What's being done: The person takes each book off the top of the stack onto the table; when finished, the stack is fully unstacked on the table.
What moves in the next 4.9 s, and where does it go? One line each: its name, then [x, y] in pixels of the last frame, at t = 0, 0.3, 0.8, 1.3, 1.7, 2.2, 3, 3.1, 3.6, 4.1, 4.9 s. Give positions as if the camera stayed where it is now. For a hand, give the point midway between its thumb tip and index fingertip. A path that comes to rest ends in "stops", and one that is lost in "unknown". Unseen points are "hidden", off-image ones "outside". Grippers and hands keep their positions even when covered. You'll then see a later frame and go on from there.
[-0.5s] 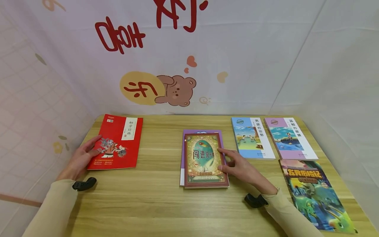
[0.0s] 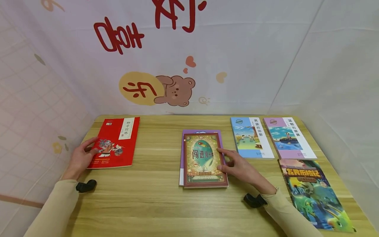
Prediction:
brown and gold book with teal oval: [204, 159] [204, 159] [204, 159] [204, 159] [204, 159] [204, 159] [204, 159] [204, 159] [199, 161] [196, 163] [183, 164]
left hand: [93, 142] [94, 140] [130, 143] [154, 152] [172, 158] [183, 160] [185, 162] [185, 162] [184, 161] [182, 160] [167, 159]

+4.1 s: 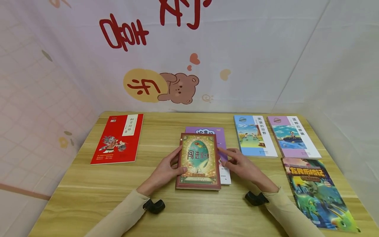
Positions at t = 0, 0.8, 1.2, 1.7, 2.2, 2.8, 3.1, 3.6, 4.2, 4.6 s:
brown and gold book with teal oval: [198, 160] [186, 161] [181, 159] [175, 152] [167, 141] [164, 131] [164, 132] [163, 135] stops
left hand: [185, 157] [170, 156] [165, 154] [159, 148] [149, 138] [147, 126] [147, 127] [147, 131] [151, 130] [169, 144]

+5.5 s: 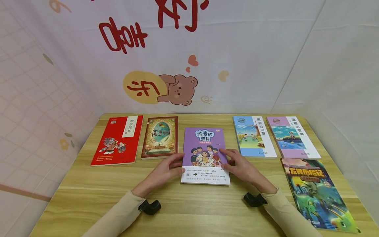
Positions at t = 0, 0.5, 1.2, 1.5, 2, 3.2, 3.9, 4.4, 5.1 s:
purple book with cartoon children: [205, 155] [202, 155] [201, 156] [197, 154] [188, 155] [143, 170] [114, 187] [104, 191] [103, 194]
left hand: [185, 163] [186, 163] [187, 158] [181, 156] [171, 157] [121, 169] [90, 189] [78, 197] [81, 197]

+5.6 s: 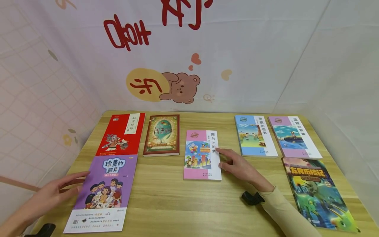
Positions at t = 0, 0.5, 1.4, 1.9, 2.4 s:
left hand: [85, 184] [141, 166] [185, 162] [189, 159] [195, 155]

